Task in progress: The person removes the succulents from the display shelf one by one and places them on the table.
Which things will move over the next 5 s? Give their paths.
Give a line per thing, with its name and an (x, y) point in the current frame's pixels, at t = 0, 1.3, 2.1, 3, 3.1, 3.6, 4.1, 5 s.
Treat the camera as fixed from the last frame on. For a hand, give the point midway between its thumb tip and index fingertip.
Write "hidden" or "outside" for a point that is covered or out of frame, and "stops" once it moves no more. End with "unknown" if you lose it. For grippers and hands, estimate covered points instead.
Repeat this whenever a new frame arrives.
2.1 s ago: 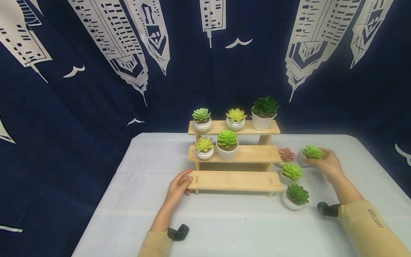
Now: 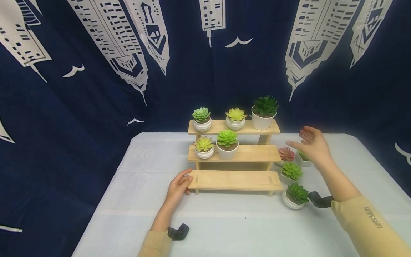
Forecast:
large bright green succulent in white pot: (227, 144) (227, 144) (227, 144) (227, 143) (228, 143) (235, 143) (249, 145) (276, 148)
right hand: (301, 134) (260, 140) (240, 145) (234, 145) (235, 145) (241, 145) (254, 146) (283, 149)

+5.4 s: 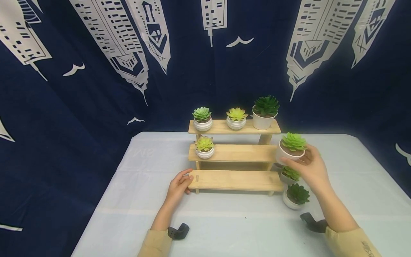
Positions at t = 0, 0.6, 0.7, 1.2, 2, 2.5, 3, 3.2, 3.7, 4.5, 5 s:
large bright green succulent in white pot: (292, 148) (311, 153) (313, 154) (321, 161) (319, 170) stops
right hand: (297, 150) (317, 155) (319, 156) (327, 163) (325, 172) (324, 174) (326, 171) (329, 167) (333, 157) (298, 144) (279, 140)

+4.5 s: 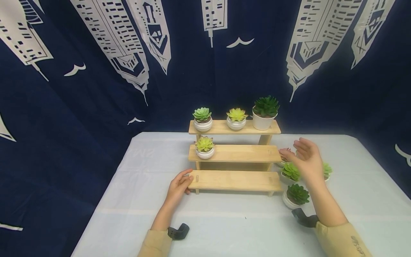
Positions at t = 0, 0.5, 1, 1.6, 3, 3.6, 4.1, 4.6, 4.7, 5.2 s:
yellow-green succulent in round white pot: (205, 148) (205, 148) (205, 148) (205, 148) (205, 148) (206, 149) (214, 152) (232, 154) (235, 155) (252, 157)
right hand: (298, 144) (279, 141) (262, 141) (243, 142) (213, 148) (213, 148) (220, 152) (238, 155) (241, 155) (259, 157)

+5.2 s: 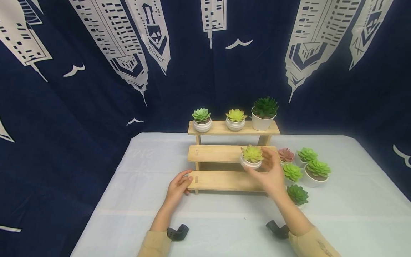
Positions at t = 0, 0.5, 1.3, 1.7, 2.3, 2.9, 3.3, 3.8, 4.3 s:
yellow-green succulent in round white pot: (251, 158) (273, 161) (303, 171) (318, 176) (333, 188) (332, 197) (330, 199) (326, 199) (320, 198)
right hand: (258, 158) (280, 161) (310, 171) (325, 179) (341, 187) (340, 195) (336, 199) (333, 200) (329, 198)

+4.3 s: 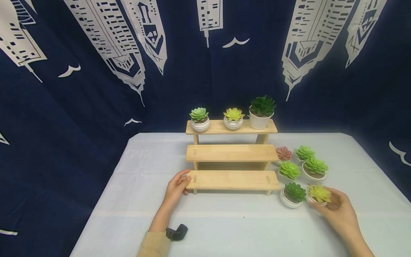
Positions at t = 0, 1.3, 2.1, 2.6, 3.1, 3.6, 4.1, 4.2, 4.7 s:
large dark green succulent in white pot: (261, 113) (261, 113) (261, 113) (261, 113) (261, 113) (261, 113) (262, 113) (263, 114) (274, 115)
right hand: (326, 195) (324, 161) (299, 137) (283, 126) (272, 119) (268, 115) (269, 116) (269, 116) (280, 118)

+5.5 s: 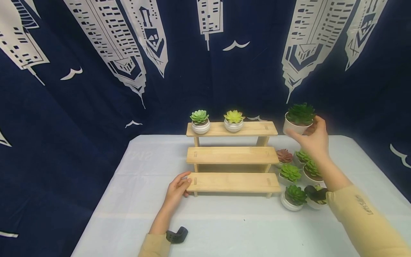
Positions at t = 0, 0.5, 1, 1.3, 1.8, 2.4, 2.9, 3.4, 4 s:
large dark green succulent in white pot: (299, 120) (318, 128) (333, 138) (336, 145) (335, 153) (334, 157) (331, 157) stops
right hand: (304, 122) (323, 130) (339, 141) (343, 147) (342, 156) (342, 160) (341, 161) (342, 155) (344, 141)

